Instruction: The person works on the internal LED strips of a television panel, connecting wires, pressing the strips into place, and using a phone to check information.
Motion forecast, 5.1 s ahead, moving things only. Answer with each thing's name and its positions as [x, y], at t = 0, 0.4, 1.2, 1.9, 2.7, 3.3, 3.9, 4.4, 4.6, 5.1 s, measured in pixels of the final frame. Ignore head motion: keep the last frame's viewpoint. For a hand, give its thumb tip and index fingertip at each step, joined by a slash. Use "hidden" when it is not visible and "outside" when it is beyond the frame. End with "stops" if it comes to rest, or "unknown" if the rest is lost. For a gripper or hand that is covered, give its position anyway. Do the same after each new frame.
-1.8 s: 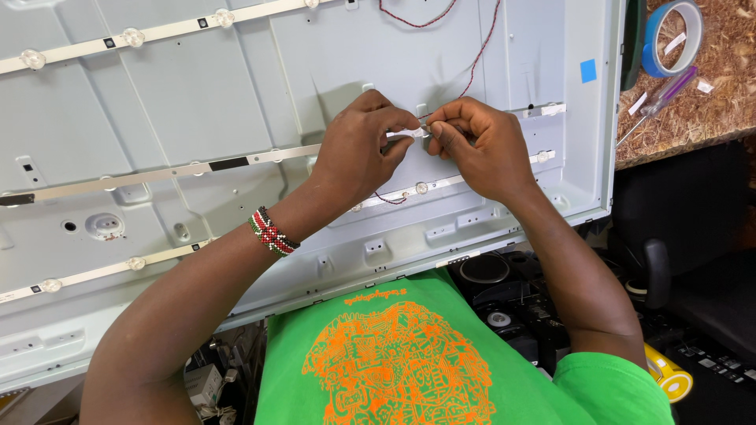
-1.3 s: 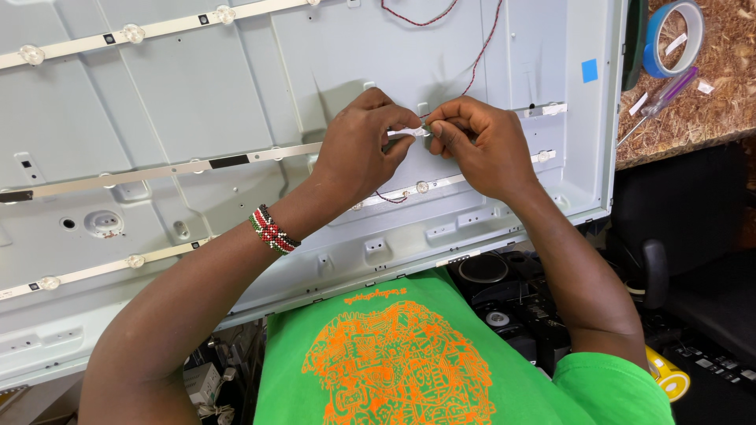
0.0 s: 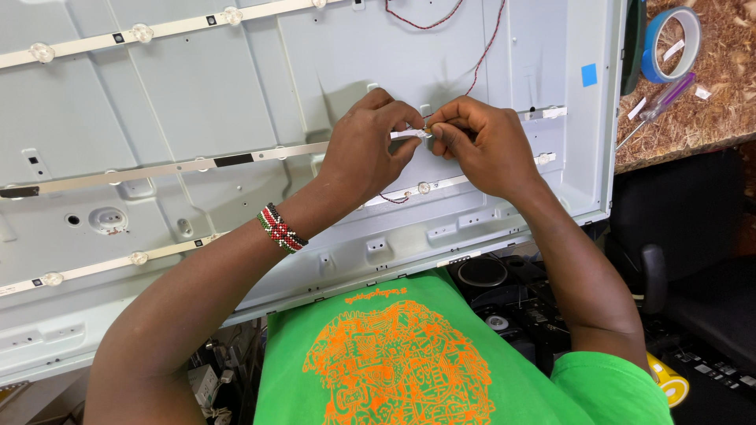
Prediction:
white LED backlight strip: [234, 159] [234, 159] [260, 150] [227, 161] [274, 152] stops
left hand: [411, 147]/[418, 132] [421, 143]/[418, 131] outside [140, 103]/[135, 87] [534, 126]/[545, 113] [531, 124]/[544, 113] stops
right hand: [437, 134]/[433, 135] [436, 132]/[431, 133] [449, 132]/[447, 132] [584, 123]/[584, 116] [590, 123]/[580, 122] stops

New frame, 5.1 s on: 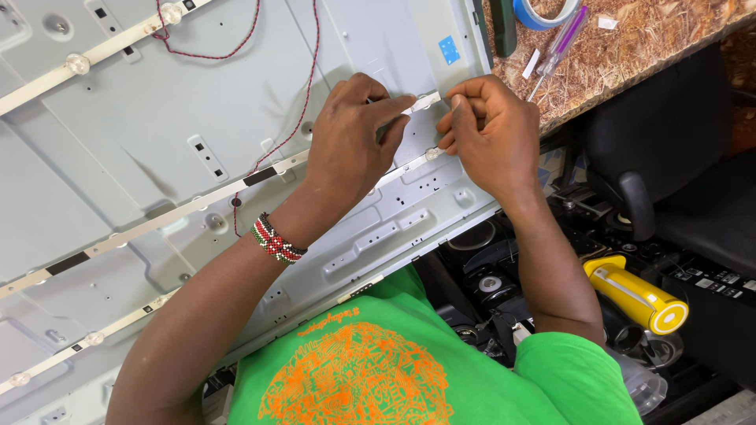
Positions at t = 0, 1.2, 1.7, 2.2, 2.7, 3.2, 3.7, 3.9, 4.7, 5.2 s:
right hand: [458, 104]/[449, 106] [458, 105]/[448, 112] [456, 103]/[446, 110] [464, 108]/[448, 107] [462, 105]/[447, 102] [465, 105]/[443, 96] [448, 111]/[437, 102] [453, 110]/[434, 99] [451, 99]/[449, 94] [449, 101]/[446, 99]

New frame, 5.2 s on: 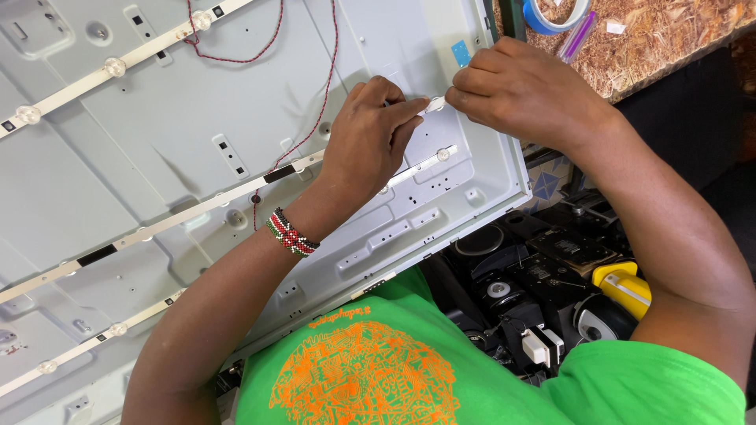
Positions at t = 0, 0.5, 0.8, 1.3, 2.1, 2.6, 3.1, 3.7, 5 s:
white LED backlight strip: [97, 255] [98, 256] [101, 254] [87, 261] [108, 252] [83, 269] [66, 250] [67, 236] [68, 222]
small white adhesive backing paper: [437, 104] [438, 104] [448, 77] outside [548, 13] stops
left hand: [415, 120]/[428, 106] [417, 122]/[429, 108] [416, 125]/[427, 109] [401, 158]/[405, 134] [39, 321]/[11, 294] [2, 320]/[5, 308] [0, 312]/outside outside [8, 279]/outside
right hand: [461, 101]/[458, 100] [460, 103]/[458, 92] [482, 76]/[470, 70] [602, 2]/outside [452, 107]/[441, 87] [359, 153]/[351, 147] [343, 121]/[320, 113] [331, 112]/[317, 101] [336, 99]/[331, 85]

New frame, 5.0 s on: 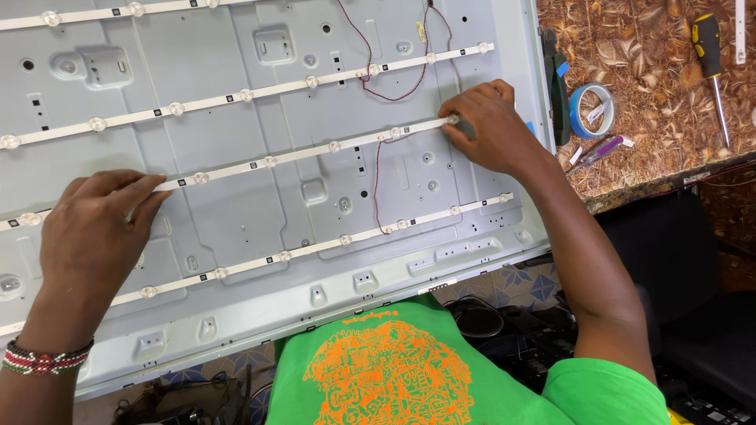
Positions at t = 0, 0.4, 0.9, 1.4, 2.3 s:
left hand: [163, 203]/[162, 184] [161, 199]/[158, 182] [148, 196]/[146, 179] [148, 205]/[145, 191] [151, 211]/[151, 197]

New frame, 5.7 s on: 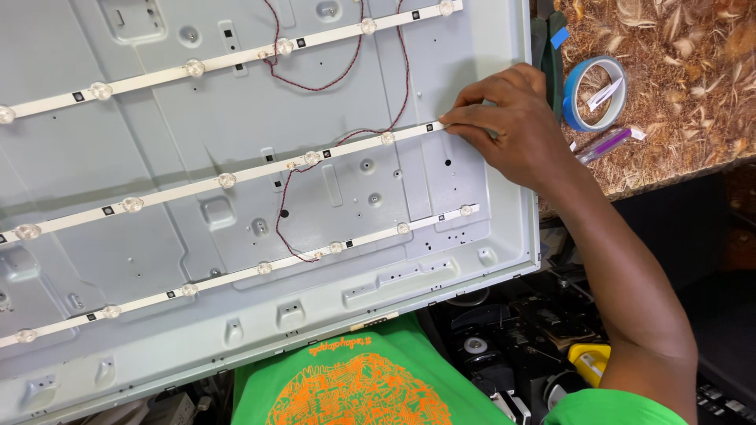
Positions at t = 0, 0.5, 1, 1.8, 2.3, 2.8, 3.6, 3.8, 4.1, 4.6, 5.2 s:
white LED backlight strip: [80, 217] [82, 221] [93, 220] [100, 226] [105, 223] [106, 222] [105, 221] [103, 221] [107, 216] [96, 217] [91, 217]
right hand: [452, 134]/[446, 128] [447, 136]/[443, 133] [452, 142]/[444, 142] [313, 185]/[299, 188] [278, 183]/[253, 197] [280, 179]/[251, 195] [279, 179]/[251, 194] [271, 186]/[255, 196] [279, 182]/[251, 195] [252, 215]/[238, 196] [247, 178]/[228, 164]

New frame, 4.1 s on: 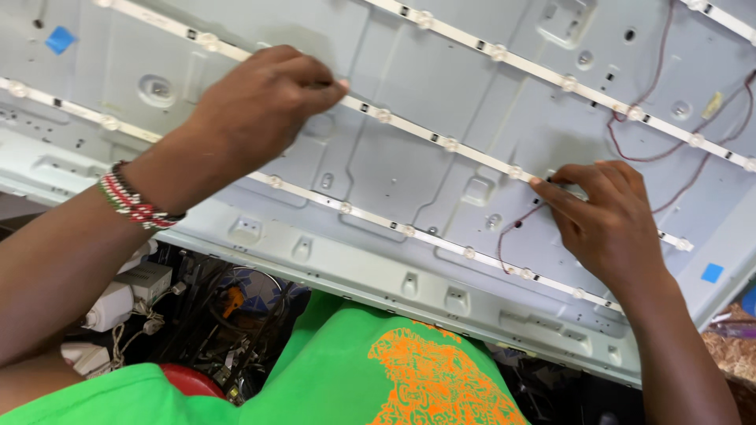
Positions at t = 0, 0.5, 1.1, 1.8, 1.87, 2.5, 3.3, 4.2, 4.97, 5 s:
white LED backlight strip: [418, 130] [417, 126] [422, 126] [417, 133] [418, 133] [419, 133] [402, 132] stops
red and black twisted wire: [692, 179] [692, 179] [692, 179] [692, 179] [692, 179] [692, 179] [661, 213] [684, 211] [665, 213] [664, 212]
left hand: [304, 107]/[345, 97] [314, 102]/[346, 89] [313, 106]/[350, 90] [290, 103]/[339, 99] [293, 102]/[339, 100] [295, 101]/[343, 98] [293, 95]/[332, 97] stops
right hand: [555, 195]/[535, 192] [531, 209]/[530, 187] [571, 185]/[569, 166] [541, 195]/[539, 190] [541, 195]/[539, 189] [602, 228]/[596, 212] [665, 211]/[655, 196] [573, 227]/[568, 213] [562, 232]/[570, 218] [564, 232]/[571, 219]

